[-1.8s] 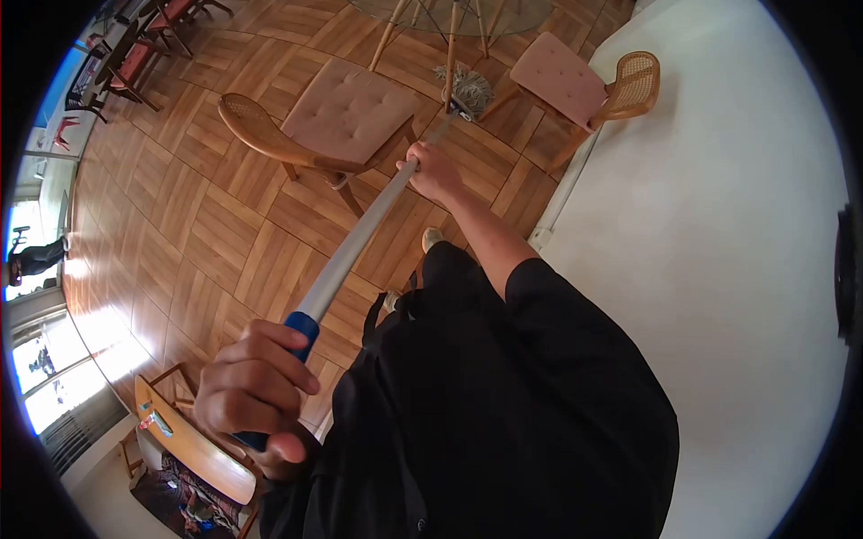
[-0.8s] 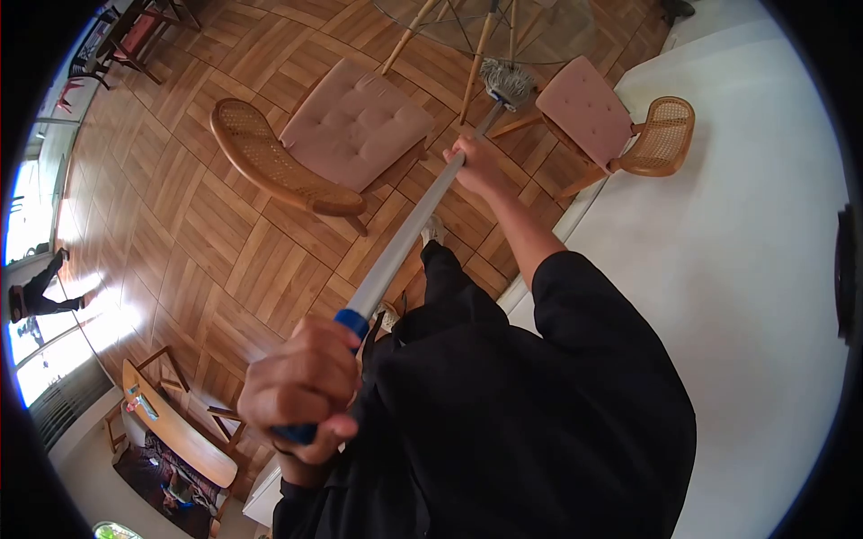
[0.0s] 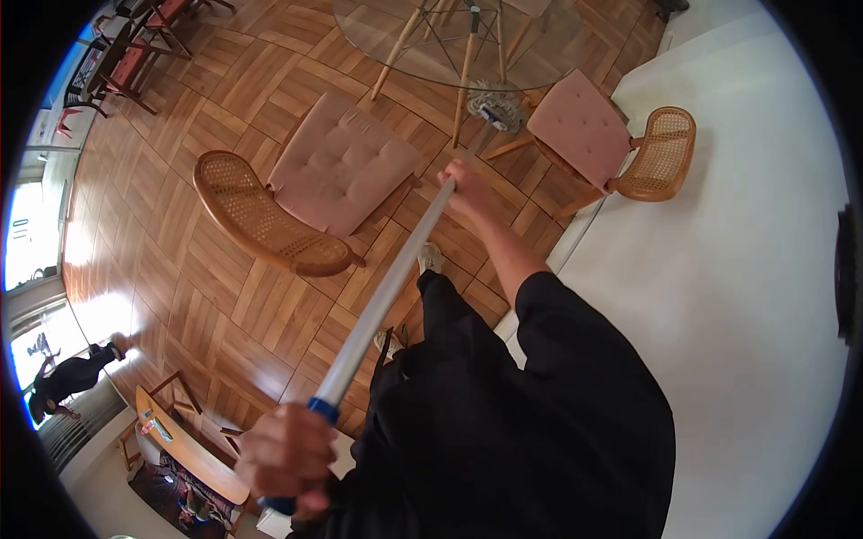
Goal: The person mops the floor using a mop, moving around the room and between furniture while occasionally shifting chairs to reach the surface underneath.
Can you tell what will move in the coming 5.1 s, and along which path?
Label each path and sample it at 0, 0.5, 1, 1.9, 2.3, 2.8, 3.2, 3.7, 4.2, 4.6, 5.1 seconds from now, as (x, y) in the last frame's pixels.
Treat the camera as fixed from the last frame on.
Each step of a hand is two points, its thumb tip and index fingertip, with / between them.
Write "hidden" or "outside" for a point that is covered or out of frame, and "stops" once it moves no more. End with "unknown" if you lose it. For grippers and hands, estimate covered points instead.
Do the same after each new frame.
string mop with silver handle and blue grip: (436, 208) (448, 246) (440, 478) (538, 360) (584, 283) (651, 227) (592, 204) (545, 188) (638, 311) (653, 250) (642, 238)
left hand: (333, 504)/(305, 483) outside outside unknown
right hand: (441, 177)/(451, 181) (440, 191)/(454, 196) (416, 344)/(429, 345) unknown

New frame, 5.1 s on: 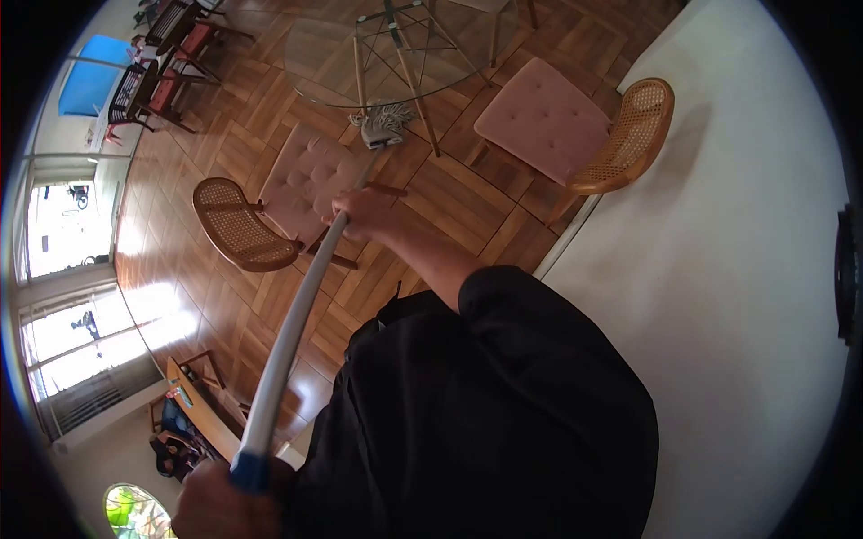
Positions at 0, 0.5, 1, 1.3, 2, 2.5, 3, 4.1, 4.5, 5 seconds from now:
string mop with silver handle and blue grip: (333, 236) (270, 252) (227, 199) (179, 228) (219, 142) (180, 166) (236, 153) (180, 164) (147, 189) (191, 148)
left hand: outside (158, 508)/(159, 491) (138, 332)/(141, 329) (85, 347)/(92, 344) (116, 234)/(119, 234) (90, 253)/(95, 252) (174, 239)/(170, 237) (113, 236)/(115, 238) (77, 259)/(82, 258) (110, 224)/(117, 225)
right hand: (326, 220)/(344, 219) (307, 232)/(327, 231) (285, 174)/(297, 171) (232, 212)/(244, 213) (282, 127)/(292, 132) (221, 161)/(231, 166) (277, 144)/(286, 136) (225, 147)/(235, 150) (183, 177)/(192, 182) (240, 133)/(249, 136)

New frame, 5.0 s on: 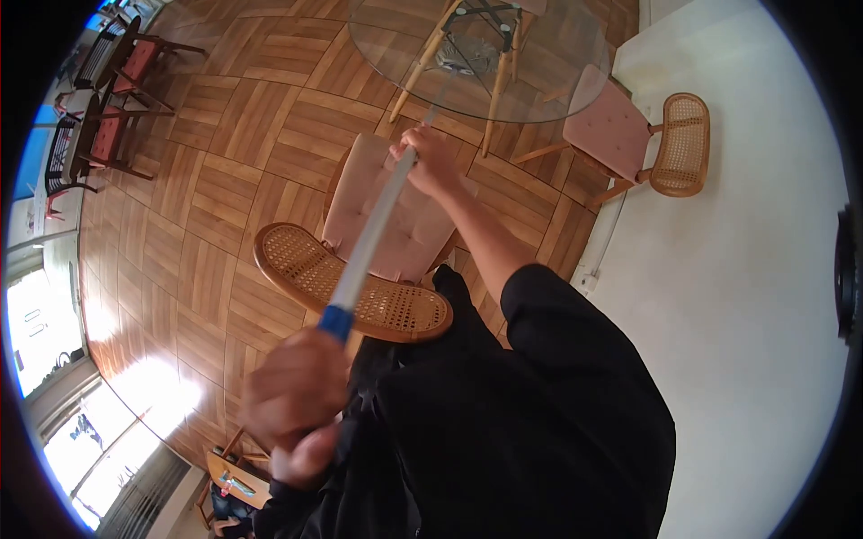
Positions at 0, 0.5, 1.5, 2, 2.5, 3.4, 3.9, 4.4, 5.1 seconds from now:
string mop with silver handle and blue grip: (399, 175) (223, 253) (88, 193) (73, 126) (88, 80) (120, 19) (129, 36) (192, 8) (72, 114)
right hand: (391, 150)/(406, 154) (306, 191)/(321, 202) (156, 168)/(170, 172) (125, 132)/(135, 138) unknown

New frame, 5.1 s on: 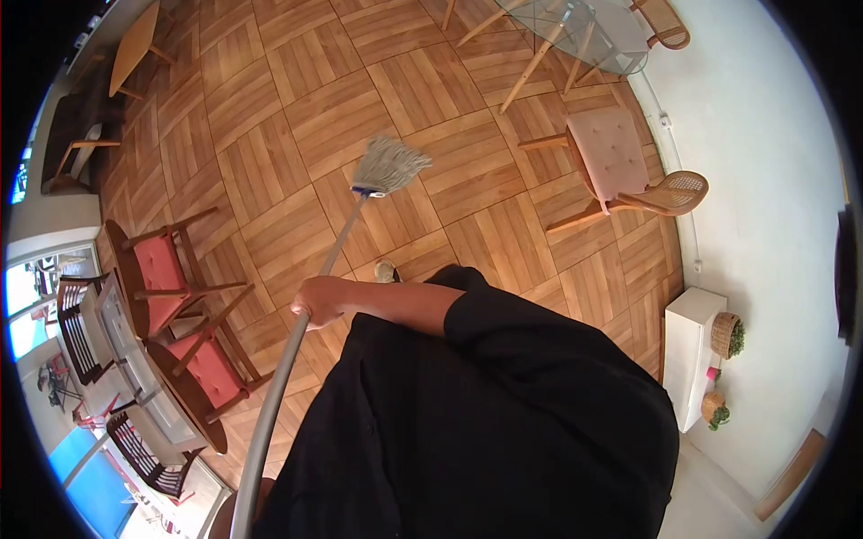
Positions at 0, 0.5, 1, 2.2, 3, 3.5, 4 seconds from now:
string mop with silver handle and blue grip: (299, 327) (490, 323) (492, 359) (419, 490) (374, 516) (355, 537) outside
left hand: outside outside (407, 529)/(396, 525) outside outside unknown
right hand: (303, 325)/(309, 315) (452, 302)/(447, 294) (498, 286)/(509, 291) (404, 447)/(416, 438) (383, 430)/(396, 426) unknown

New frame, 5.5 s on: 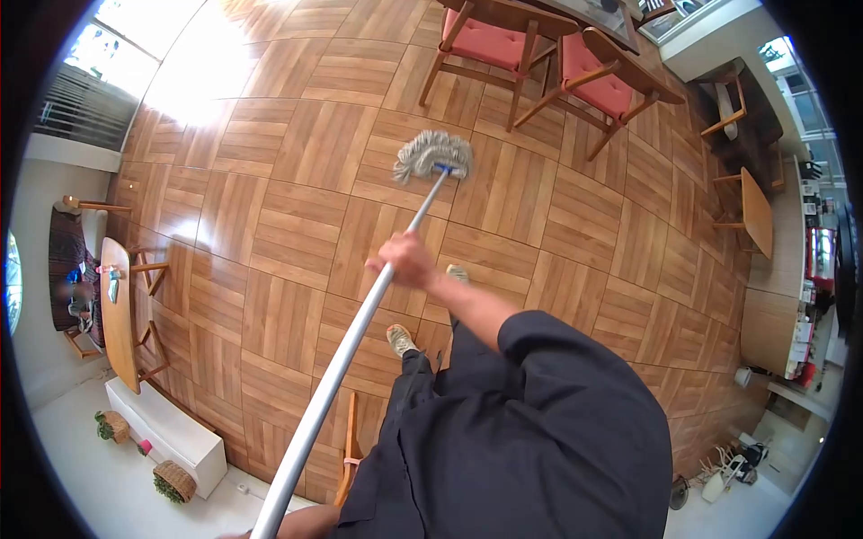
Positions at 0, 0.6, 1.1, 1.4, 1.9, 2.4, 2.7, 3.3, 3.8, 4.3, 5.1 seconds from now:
string mop with silver handle and blue grip: (382, 283) (430, 260) (378, 338) (417, 235) (363, 384) (430, 341) (506, 211) (587, 328) (627, 401) (672, 329) (651, 294)
left hand: outside (424, 397)/(406, 392) outside (388, 365)/(381, 368) outside outside (511, 344)/(506, 350) unknown
right hand: (383, 243)/(403, 247) (412, 250)/(429, 236) (334, 377)/(357, 373) (407, 216)/(418, 216) (327, 404)/(346, 398) (412, 310)/(412, 311) (479, 191)/(489, 184) unknown

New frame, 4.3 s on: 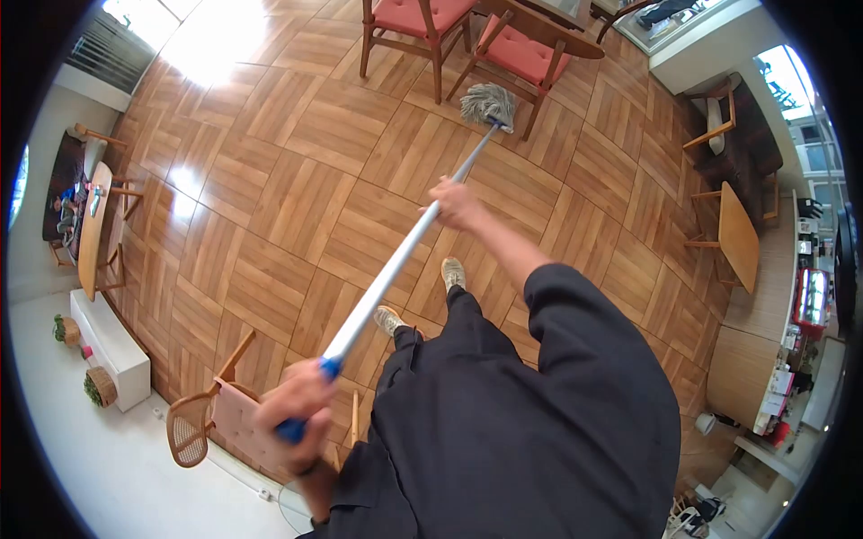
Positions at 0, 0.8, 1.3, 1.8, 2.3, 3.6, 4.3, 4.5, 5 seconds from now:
string mop with silver handle and blue grip: (425, 221) (432, 194) (355, 258) (342, 262) (466, 112) (632, 421) (746, 324) (752, 321) (763, 309)
left hand: (326, 412)/(314, 414) (387, 301)/(381, 298) (234, 425)/(235, 418) (214, 449)/(228, 441) (412, 177)/(403, 188) (722, 529)/(715, 533) (802, 374)/(804, 378) (801, 365)/(802, 368) (804, 344)/(804, 348)
right hand: (421, 214)/(436, 205) (438, 188)/(445, 171) (334, 298)/(341, 286) (353, 262)/(370, 259) (464, 128)/(475, 123) (544, 389)/(544, 381) (678, 310)/(678, 308) (691, 309)/(691, 307) (718, 303)/(716, 301)

